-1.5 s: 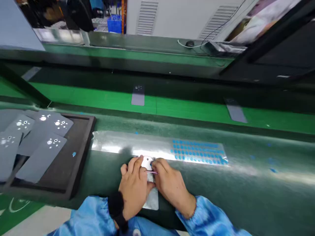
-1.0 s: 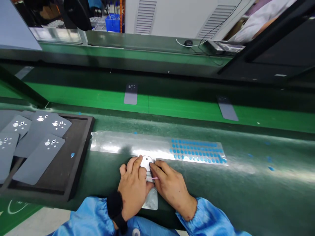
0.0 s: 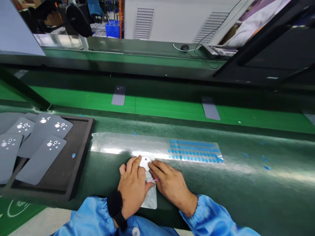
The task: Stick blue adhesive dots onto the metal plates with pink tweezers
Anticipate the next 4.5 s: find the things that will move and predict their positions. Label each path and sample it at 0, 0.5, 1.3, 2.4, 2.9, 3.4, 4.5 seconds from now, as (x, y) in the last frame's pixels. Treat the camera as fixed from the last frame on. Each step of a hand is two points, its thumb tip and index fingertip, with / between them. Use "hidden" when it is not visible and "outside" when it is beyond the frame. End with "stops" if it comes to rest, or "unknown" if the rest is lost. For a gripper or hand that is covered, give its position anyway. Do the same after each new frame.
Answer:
pink tweezers: (155, 180) (159, 172) (160, 168) (187, 78) (201, 82) (230, 123) (190, 140)
metal plate: (119, 95) (119, 95) (119, 95) (91, 88) (92, 100) (93, 117) (54, 150)
left hand: (150, 180)/(145, 173) (149, 180)/(145, 172) (150, 181)/(145, 172) (93, 97)/(87, 93) unknown
right hand: (154, 170)/(147, 163) (155, 166)/(148, 160) (157, 163)/(155, 169) (177, 85)/(174, 89) (188, 88)/(187, 90) (207, 129)/(206, 127) (180, 139)/(178, 141)

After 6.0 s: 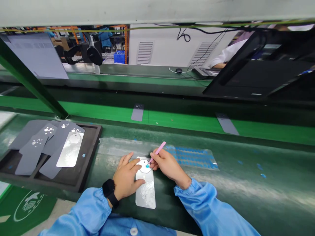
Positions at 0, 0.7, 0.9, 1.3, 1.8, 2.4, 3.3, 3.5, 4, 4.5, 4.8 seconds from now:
pink tweezers: (157, 152) (158, 153) (158, 154) (158, 154) (158, 154) (160, 163) (160, 169) (163, 165) (146, 160) (147, 163) (146, 160)
right hand: (147, 153)/(151, 157) (150, 155)/(152, 159) (150, 155)/(152, 159) (150, 156)/(151, 159) (150, 157)/(152, 160) (151, 162)/(149, 168) (152, 166)/(150, 171) (154, 164)/(153, 168) (150, 165)/(146, 166) (151, 166)/(148, 169) (149, 163)/(147, 165)

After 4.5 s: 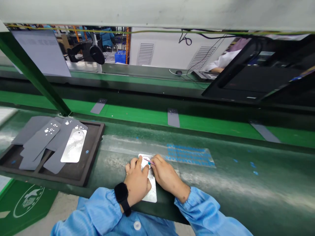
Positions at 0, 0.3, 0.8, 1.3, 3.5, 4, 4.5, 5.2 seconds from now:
pink tweezers: (149, 161) (147, 157) (150, 163) (149, 158) hidden hidden (63, 123) (109, 139)
metal plate: (98, 106) (98, 106) (98, 106) (98, 106) (79, 93) (68, 102) (29, 144) (57, 152)
metal plate: (173, 118) (173, 118) (173, 118) (173, 118) hidden hidden (38, 141) (71, 157)
left hand: (145, 179)/(148, 167) (145, 179)/(148, 167) (145, 179)/(148, 167) (144, 178)/(147, 170) (85, 95)/(82, 94) (60, 116)/(62, 99) (25, 146)/(33, 136) (65, 155)/(70, 152)

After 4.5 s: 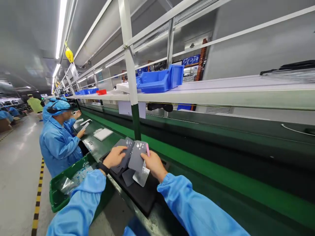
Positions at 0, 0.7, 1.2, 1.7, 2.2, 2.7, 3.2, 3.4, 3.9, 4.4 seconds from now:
pink tweezers: (148, 150) (190, 181) outside outside outside outside outside outside outside outside
metal plate: (124, 155) (133, 169) stops
metal plate: (138, 156) (146, 179) (147, 178) (145, 182) stops
left hand: (124, 155)/(128, 151) (140, 175)/(141, 175) (141, 185)/(142, 178) outside outside outside outside outside outside outside
right hand: (141, 156)/(142, 157) (176, 182)/(181, 190) outside outside outside outside outside outside outside outside

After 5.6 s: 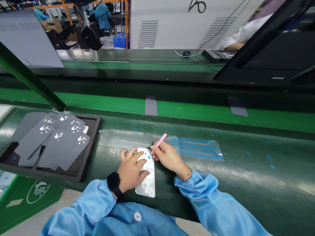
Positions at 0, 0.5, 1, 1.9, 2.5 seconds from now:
pink tweezers: (158, 144) (158, 144) (161, 156) (152, 165) (157, 112)
metal plate: (146, 173) (146, 173) (146, 173) (146, 173) (145, 134)
left hand: (148, 172)/(147, 164) (147, 171)/(150, 160) (148, 172)/(150, 160) (149, 174)/(146, 164) (129, 159)/(130, 149)
right hand: (151, 146)/(152, 149) (151, 147)/(152, 150) (160, 156)/(154, 158) (154, 164)/(148, 160) (149, 119)/(150, 117)

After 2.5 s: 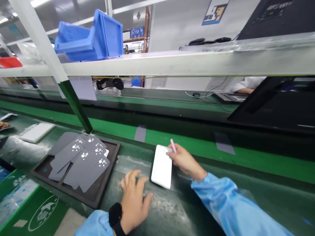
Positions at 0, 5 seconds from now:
pink tweezers: (173, 146) (182, 182)
metal plate: (162, 167) (116, 126)
left hand: (145, 193)/(147, 181) (164, 218)/(159, 188)
right hand: (166, 152)/(166, 150) (167, 185)/(170, 189)

